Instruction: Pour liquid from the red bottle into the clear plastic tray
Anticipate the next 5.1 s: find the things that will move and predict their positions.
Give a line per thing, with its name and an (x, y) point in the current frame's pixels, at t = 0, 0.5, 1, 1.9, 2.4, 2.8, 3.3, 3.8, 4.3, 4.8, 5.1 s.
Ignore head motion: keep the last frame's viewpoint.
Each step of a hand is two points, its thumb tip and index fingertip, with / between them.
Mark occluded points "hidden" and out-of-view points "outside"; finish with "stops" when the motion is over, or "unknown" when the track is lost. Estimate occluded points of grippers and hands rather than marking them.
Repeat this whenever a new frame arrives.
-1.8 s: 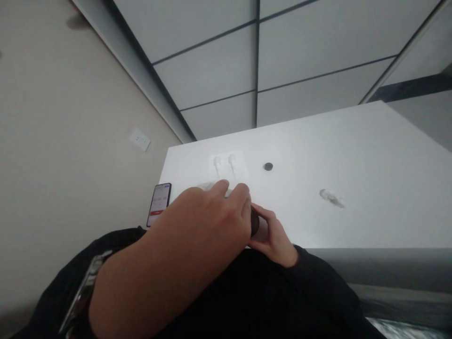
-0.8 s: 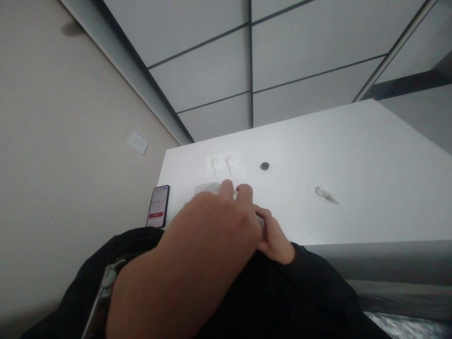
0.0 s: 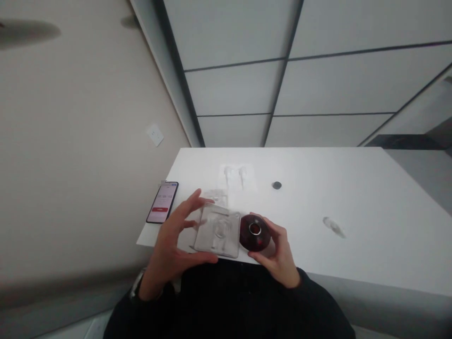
clear square plastic container: (218, 232) (209, 227) (210, 229) (210, 226) (226, 223) (235, 223) (240, 225) (246, 223) (251, 223) (256, 225) (259, 224)
left hand: (222, 259)/(203, 193) (218, 246)/(192, 207) (212, 247)/(196, 208) (213, 252)/(187, 195) (227, 247)/(211, 195) (233, 249)/(222, 196) (239, 254)/(235, 195) (243, 250)/(246, 192) (247, 244)/(259, 196) (255, 246)/(275, 198) (261, 247)/(278, 201)

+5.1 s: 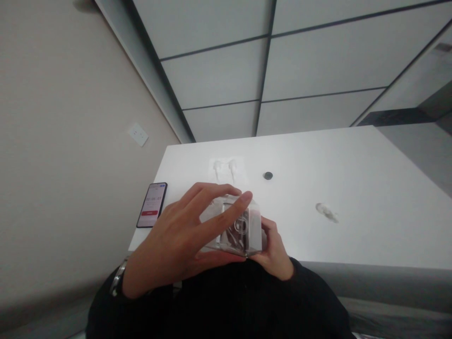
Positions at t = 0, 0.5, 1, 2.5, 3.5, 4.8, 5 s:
dark red bottle: (253, 234) (252, 234) (253, 237) (256, 236) (245, 230) (264, 205) (261, 201)
clear square plastic container: (239, 227) (239, 226) (243, 227) (247, 227) (205, 187) (232, 198) (232, 198)
left hand: (243, 251)/(256, 200) (248, 250)/(261, 200) (256, 253)/(268, 199) (260, 255)/(267, 201) (199, 205)/(192, 168) (209, 212)/(193, 177) (211, 211)/(199, 180)
right hand: (239, 251)/(250, 214) (239, 250)/(250, 214) (236, 254)/(245, 215) (237, 254)/(249, 215) (241, 244)/(252, 212) (261, 214)/(268, 183) (259, 209)/(266, 180)

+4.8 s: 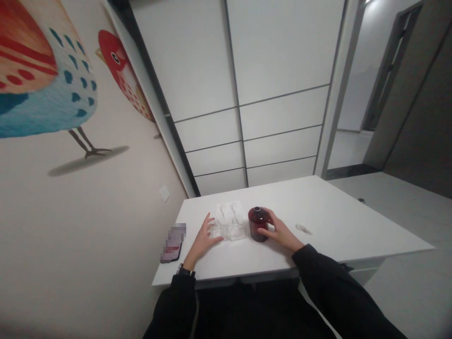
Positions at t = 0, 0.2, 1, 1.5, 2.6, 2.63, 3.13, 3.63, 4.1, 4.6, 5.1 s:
left hand: (222, 237)/(209, 213) (223, 239)/(213, 216) (227, 238)/(215, 214) (227, 240)/(217, 218) (227, 242)/(218, 220) (227, 242)/(218, 219) (225, 241)/(215, 217) (225, 243)/(219, 223) (225, 240)/(218, 221) (222, 233)/(211, 212) (228, 238)/(217, 215)
right hand: (258, 230)/(258, 209) (256, 228)/(257, 209) (254, 232)/(254, 211) (252, 233)/(252, 213) (251, 234)/(257, 211) (251, 234)/(256, 210) (250, 231)/(255, 209) stops

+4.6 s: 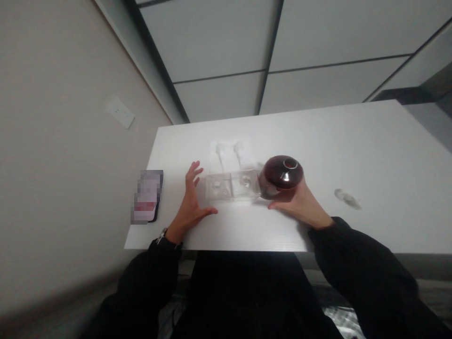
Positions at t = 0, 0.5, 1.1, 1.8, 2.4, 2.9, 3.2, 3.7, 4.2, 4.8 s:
dark red bottle: (276, 178) (278, 179) (281, 181) (304, 199) (302, 224) (296, 227) (295, 223) stops
clear square plastic container: (218, 188) (215, 186) (216, 191) (216, 225) (249, 226) stops
left hand: (214, 206)/(194, 159) (222, 200)/(205, 163) (215, 205)/(210, 174) (217, 238)/(209, 206) (253, 242)/(242, 208) stops

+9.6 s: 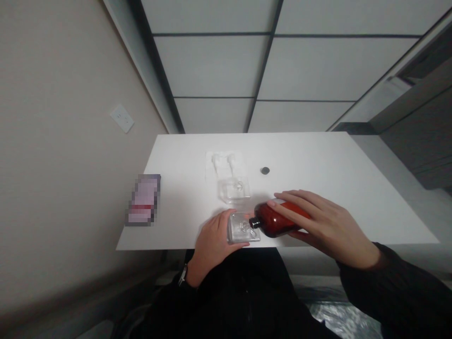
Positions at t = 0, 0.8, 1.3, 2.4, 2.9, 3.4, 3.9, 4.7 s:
dark red bottle: (280, 218) (280, 219) (280, 218) (283, 216) (287, 215) (291, 214) (295, 212) (299, 212)
right hand: (292, 218)/(269, 203) (292, 218)/(268, 204) (293, 217)/(269, 202) (295, 214)/(272, 201) (298, 214)/(275, 201) (303, 214)/(279, 199) (308, 212)/(282, 196) (311, 211)/(285, 195)

